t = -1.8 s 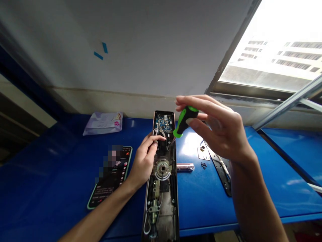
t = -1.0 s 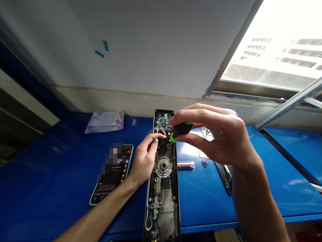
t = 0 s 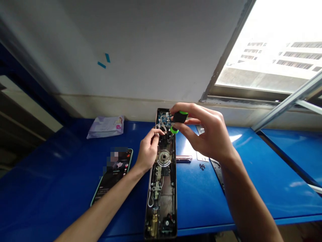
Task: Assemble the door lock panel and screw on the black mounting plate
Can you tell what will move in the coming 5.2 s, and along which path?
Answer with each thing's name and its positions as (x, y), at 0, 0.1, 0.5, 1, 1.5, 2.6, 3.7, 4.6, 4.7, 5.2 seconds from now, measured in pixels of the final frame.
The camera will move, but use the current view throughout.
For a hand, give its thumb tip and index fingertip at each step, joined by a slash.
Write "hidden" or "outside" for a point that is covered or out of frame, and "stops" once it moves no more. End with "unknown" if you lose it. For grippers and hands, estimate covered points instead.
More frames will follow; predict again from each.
green and black screwdriver: (177, 122) (179, 120) (214, 131) (187, 159) (185, 171) (185, 171) (185, 171) (258, 154) (260, 158) (258, 165)
small square metal plate: (202, 156) (202, 156) (202, 156) (202, 156) (202, 156) (176, 154) (196, 152) stops
left hand: (159, 134)/(163, 136) (158, 135)/(161, 132) (155, 148)/(156, 138) (156, 148)/(158, 140) (163, 152)/(168, 142) (152, 152)/(160, 145) (164, 166)/(171, 156) (198, 162)/(198, 165) (198, 161)/(198, 165) (197, 163)/(199, 169)
right hand: (177, 124)/(167, 112) (181, 121)/(174, 109) (214, 135)/(225, 140) (184, 165)/(182, 159) (186, 161)/(184, 154) (179, 149)/(175, 146) (193, 149)/(189, 145) (244, 146)/(252, 141) (244, 149)/(251, 144) (240, 157)/(245, 152)

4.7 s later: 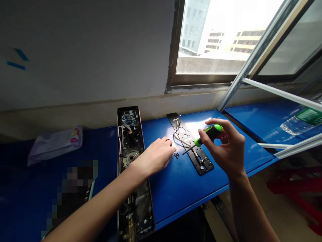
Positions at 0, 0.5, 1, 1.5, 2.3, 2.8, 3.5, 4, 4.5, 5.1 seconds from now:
green and black screwdriver: (205, 137) (204, 144) (203, 145) (203, 146) (126, 147) hidden hidden hidden hidden hidden
left hand: (170, 154)/(171, 157) (170, 155)/(174, 161) (171, 158)/(176, 163) (173, 163)/(176, 163) (138, 164)/(138, 164) (125, 183)/(127, 170) (127, 192)/(127, 173) (125, 189)/(125, 171) stops
right hand: (199, 132)/(204, 126) (196, 141)/(200, 135) (195, 141)/(199, 136) (194, 143)/(198, 137) (148, 144)/(148, 100) (101, 170)/(51, 146) (93, 186)/(47, 176) (98, 181)/(22, 182) (87, 178)/(50, 167) (90, 179)/(42, 167)

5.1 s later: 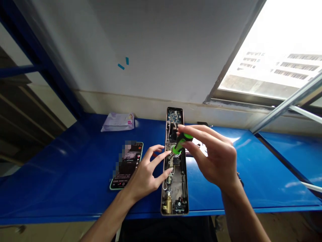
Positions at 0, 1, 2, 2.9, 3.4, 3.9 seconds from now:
green and black screwdriver: (180, 143) (179, 144) (232, 150) (240, 155) (247, 164) (250, 166)
left hand: (168, 168)/(170, 153) (168, 168)/(170, 155) (198, 164)/(201, 162) unknown
right hand: (182, 145)/(176, 128) (182, 145)/(172, 131) (225, 150)/(231, 138) (234, 157)/(242, 146) (241, 167)/(254, 158) (244, 168)/(258, 159)

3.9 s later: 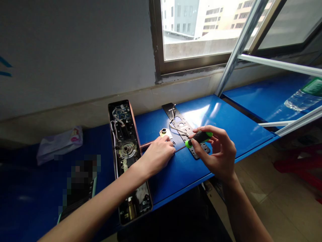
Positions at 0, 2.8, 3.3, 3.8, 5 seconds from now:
green and black screwdriver: (195, 140) (103, 158) (108, 157) (100, 156) (100, 144)
right hand: (193, 144)/(199, 130) (116, 157)/(78, 147) (112, 162)/(87, 147) (100, 160)/(78, 144) (112, 138)/(74, 122)

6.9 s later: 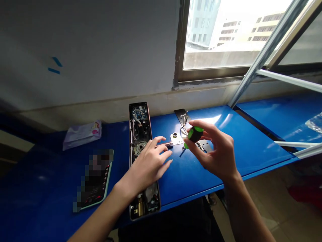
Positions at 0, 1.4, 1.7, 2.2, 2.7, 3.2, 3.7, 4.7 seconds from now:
green and black screwdriver: (192, 138) (111, 138) (93, 150) (73, 155) (71, 155) (80, 155) (76, 155) (74, 157)
left hand: (170, 160)/(173, 156) (136, 163)/(135, 163) (139, 167)/(136, 160) (137, 167)/(133, 156) (138, 167)/(135, 153) stops
right hand: (188, 142)/(189, 125) (132, 143)/(126, 103) (125, 154)/(96, 125) (114, 153)/(86, 132) (119, 137)/(86, 120) (118, 141)/(94, 126) (110, 144)/(92, 128) (108, 145)/(86, 133)

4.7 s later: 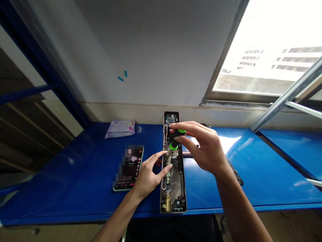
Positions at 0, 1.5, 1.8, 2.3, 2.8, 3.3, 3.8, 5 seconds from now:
green and black screwdriver: (176, 140) (200, 163) (197, 165) (199, 171) stops
small square metal plate: hidden (201, 149) (201, 149) (199, 147) (184, 145) (171, 156) (174, 154) (174, 146)
white connector cable: hidden (217, 155) (217, 155) (217, 155) (217, 155) (217, 155) (217, 155) (209, 137)
left hand: (170, 165)/(167, 153) (191, 156)/(193, 153) (193, 155)/(194, 154) (188, 150)/(192, 148) (164, 147)/(169, 142) (162, 148)/(168, 141) (166, 148)/(172, 142) (185, 115)/(186, 115)
right hand: (177, 138)/(169, 127) (198, 165)/(202, 167) (195, 166)/(197, 167) (194, 142)/(194, 137) (187, 140)/(184, 137) (173, 153)/(168, 150) (178, 151)/(174, 144) (182, 119)/(179, 121)

